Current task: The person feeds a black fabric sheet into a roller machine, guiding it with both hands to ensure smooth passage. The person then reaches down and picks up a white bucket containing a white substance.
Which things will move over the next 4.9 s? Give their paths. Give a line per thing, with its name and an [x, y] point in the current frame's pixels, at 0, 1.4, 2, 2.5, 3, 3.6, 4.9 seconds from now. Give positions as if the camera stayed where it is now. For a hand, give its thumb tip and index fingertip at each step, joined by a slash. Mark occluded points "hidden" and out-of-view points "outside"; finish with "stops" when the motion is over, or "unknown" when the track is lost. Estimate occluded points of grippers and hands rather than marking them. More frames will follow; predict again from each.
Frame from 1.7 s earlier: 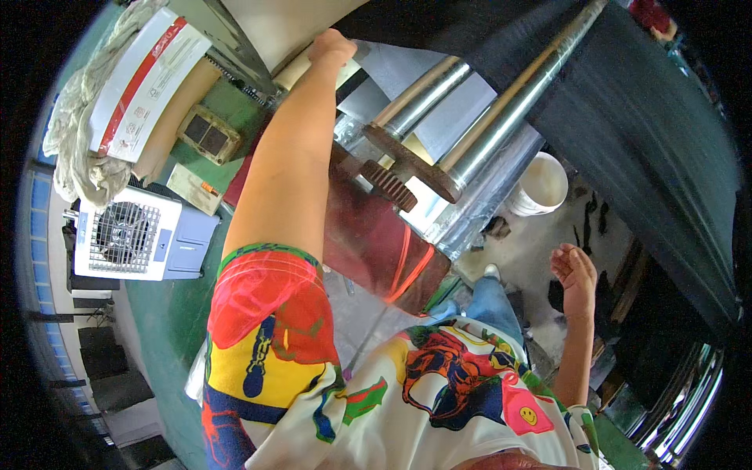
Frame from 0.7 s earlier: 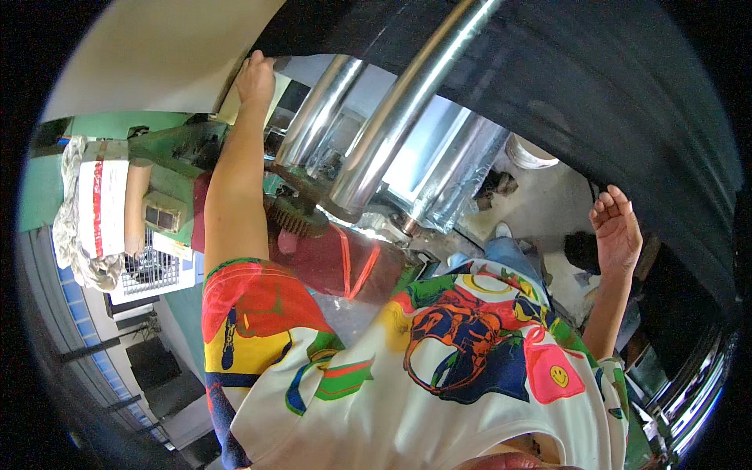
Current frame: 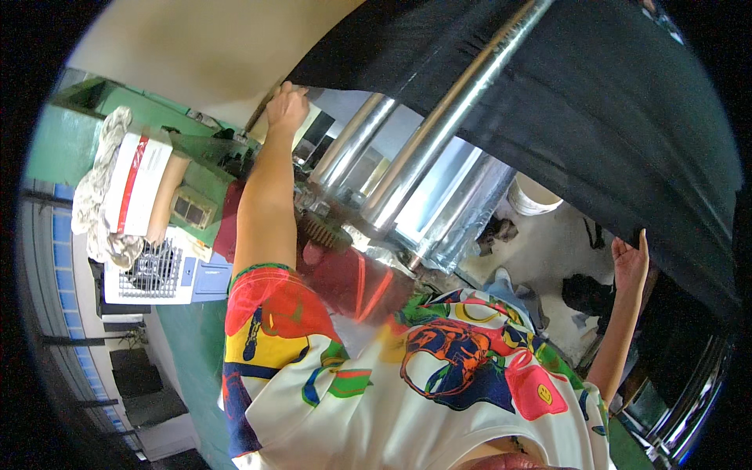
black fabric sheet: [564, 106] [564, 135] [563, 133] [558, 130] [560, 130] [563, 133] [416, 13]
left hand: [304, 97]/[306, 90] [305, 86]/[310, 80] [305, 90]/[309, 84] [309, 96]/[313, 91] [307, 90]/[311, 83] [311, 92]/[310, 88] [325, 98]/[306, 88]
right hand: [646, 231]/[631, 227] [585, 314]/[572, 317] [595, 303]/[585, 303] [597, 298]/[584, 302] [599, 301]/[587, 303] [598, 304]/[585, 309] [360, 84]/[364, 66]

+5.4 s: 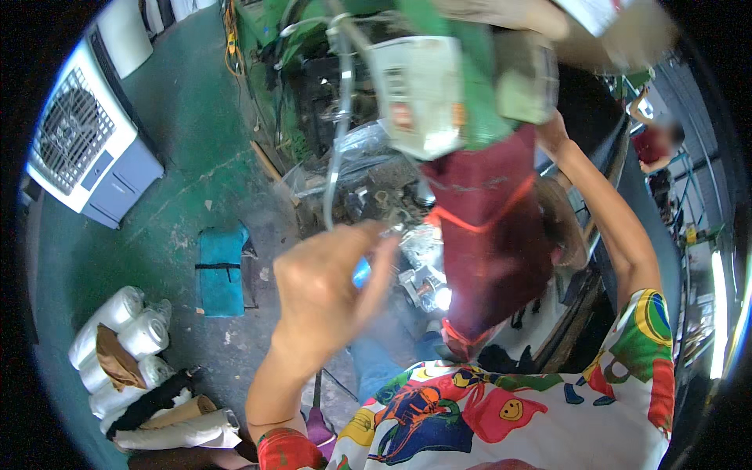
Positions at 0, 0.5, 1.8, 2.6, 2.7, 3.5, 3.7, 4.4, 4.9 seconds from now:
black fabric sheet: [587, 108] hidden [651, 86] [599, 131] [613, 139] [624, 224] stops
left hand: [383, 244]/[376, 236] [357, 190]/[356, 193] [406, 199]/[408, 195] [512, 190]/[515, 119] [616, 182]/[648, 122] [527, 94]/[525, 86] [511, 90]/[509, 82] [511, 93]/[509, 84] [480, 79]/[481, 74]
right hand: [530, 115]/[527, 114] [548, 102]/[555, 103] [539, 99]/[547, 99] [495, 101]/[495, 99] [509, 108]/[509, 100] [602, 361]/[607, 348] [593, 375]/[598, 360] [575, 375]/[581, 358] [580, 359]/[590, 339]

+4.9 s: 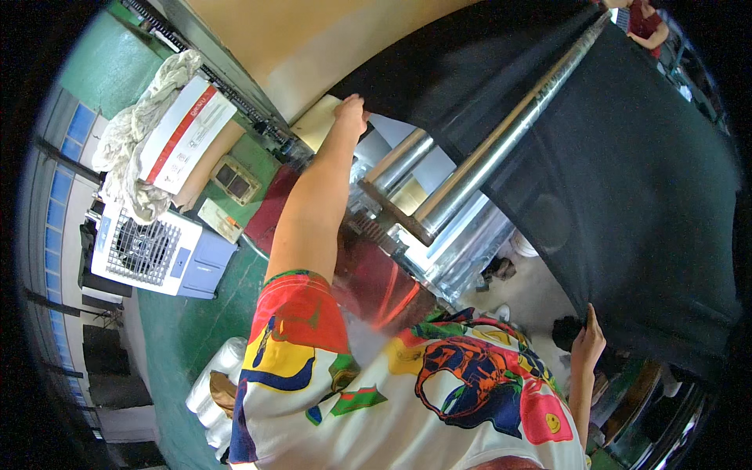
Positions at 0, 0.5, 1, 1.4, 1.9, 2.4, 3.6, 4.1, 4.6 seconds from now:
black fabric sheet: [576, 153] [568, 154] [573, 149] [570, 149] [578, 129] [576, 145] [571, 150] [568, 153] [559, 162]
left hand: [365, 97]/[365, 92] [371, 91]/[372, 85] [376, 94]/[375, 86] [366, 94]/[367, 87] [385, 97]/[384, 88] [375, 96]/[373, 88] [382, 90]/[383, 82] [358, 95]/[357, 88] [396, 90]/[398, 84]
right hand: [588, 329]/[594, 302] [566, 305]/[567, 280] [544, 269]/[544, 247] [522, 236]/[523, 216] [598, 231]/[597, 200] [623, 347]/[630, 328] [582, 310]/[583, 283] [551, 277]/[549, 253] [509, 240]/[507, 222]

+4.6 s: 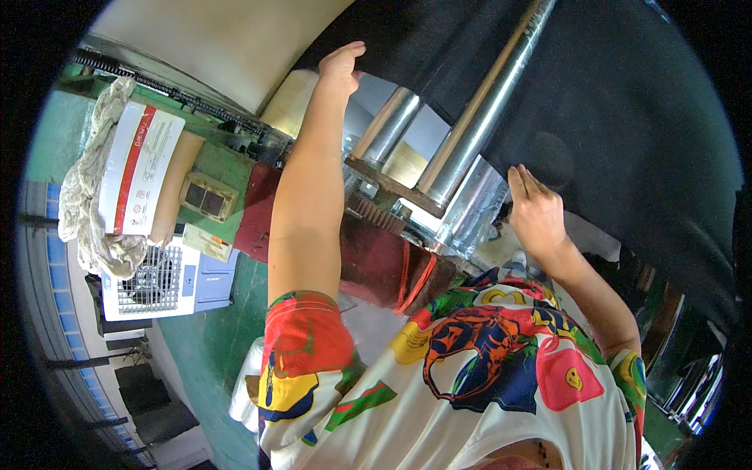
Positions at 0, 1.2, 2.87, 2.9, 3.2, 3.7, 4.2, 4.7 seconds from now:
black fabric sheet: [564, 100] [582, 91] [580, 97] [577, 96] [574, 98] [578, 110] [571, 102] [588, 100]
pale gray scrap strip: hidden hidden [713, 254] [713, 254] [713, 254] [713, 254] [687, 222] [608, 386]
left hand: [363, 49]/[363, 43] [335, 58]/[332, 51] [329, 56]/[329, 49] [322, 59]/[323, 53] [372, 48]/[375, 39] [387, 72]/[393, 61] [315, 77]/[318, 67] [320, 80]/[309, 70]
right hand: [524, 192]/[520, 173] [681, 257]/[687, 234] [583, 262]/[577, 236] [580, 259]/[574, 233] [553, 235]/[551, 207] [507, 197]/[507, 187] [643, 184]/[666, 164] [576, 399]/[581, 395]

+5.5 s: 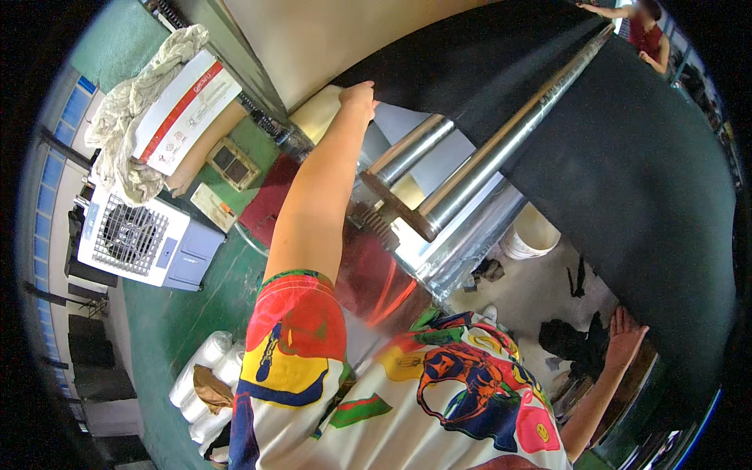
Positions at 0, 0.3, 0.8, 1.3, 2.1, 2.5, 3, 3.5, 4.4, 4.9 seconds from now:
black fabric sheet: [587, 141] [592, 145] [591, 162] [591, 156] [583, 150] [580, 154] [574, 149] [577, 142] [579, 188] [575, 183]
left hand: [372, 86]/[373, 80] [427, 82]/[429, 75] [374, 92]/[374, 84] [379, 86]/[380, 78] [377, 82]/[376, 75] [404, 81]/[404, 75] [386, 84]/[386, 77] [381, 85]/[379, 77] [375, 81]/[375, 71] [378, 79]/[379, 72]
right hand: [649, 325]/[638, 311] [660, 334]/[655, 324] [611, 363]/[609, 352] [601, 342]/[596, 332] [564, 288]/[551, 308] [540, 273]/[523, 295] [501, 234]/[487, 261] [486, 198]/[472, 202] [584, 322]/[580, 311] [567, 292]/[555, 295]

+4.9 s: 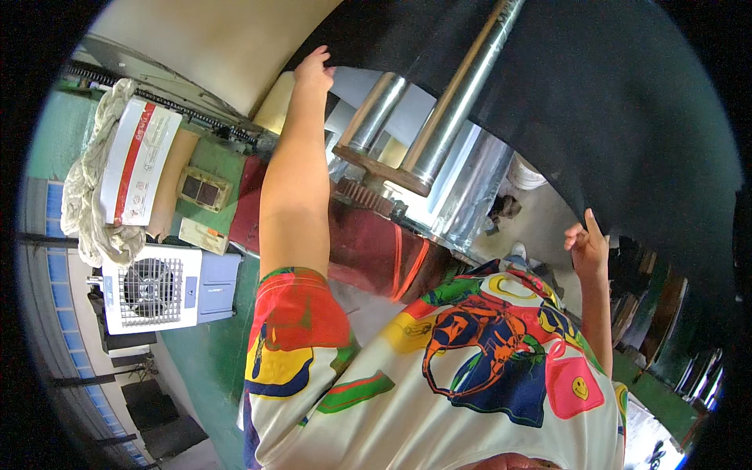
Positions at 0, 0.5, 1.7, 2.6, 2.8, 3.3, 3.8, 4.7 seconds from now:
black fabric sheet: [564, 94] [549, 114] [539, 107] [549, 78] [560, 70] [559, 62] [553, 63] [555, 55]
left hand: [326, 52]/[325, 45] [298, 64]/[298, 58] [323, 40]/[324, 36] [311, 61]/[309, 56] [341, 45]/[340, 42] [340, 47]/[340, 42] [317, 59]/[316, 51] [329, 58]/[326, 51]
right hand: [589, 213]/[578, 219] [536, 204]/[536, 177] [669, 197]/[659, 190] [608, 234]/[604, 231] [598, 222]/[594, 218] [558, 196]/[546, 198] [515, 165]/[501, 199] [465, 163]/[458, 151]

